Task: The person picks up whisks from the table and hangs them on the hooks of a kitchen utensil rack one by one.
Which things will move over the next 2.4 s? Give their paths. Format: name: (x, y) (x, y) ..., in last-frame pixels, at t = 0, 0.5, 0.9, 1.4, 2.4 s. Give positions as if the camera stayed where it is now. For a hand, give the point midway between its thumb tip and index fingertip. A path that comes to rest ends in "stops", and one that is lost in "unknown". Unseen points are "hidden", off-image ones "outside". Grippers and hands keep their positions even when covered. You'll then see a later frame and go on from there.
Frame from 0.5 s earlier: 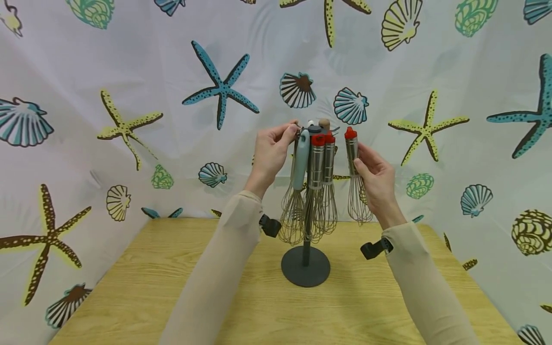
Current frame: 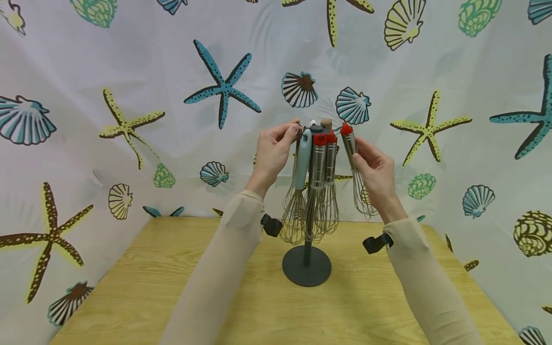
steel whisk with red cap: (356, 171) (349, 171) (340, 175) stops
right hand: (332, 149) (323, 150) (320, 152) (317, 154) (321, 163)

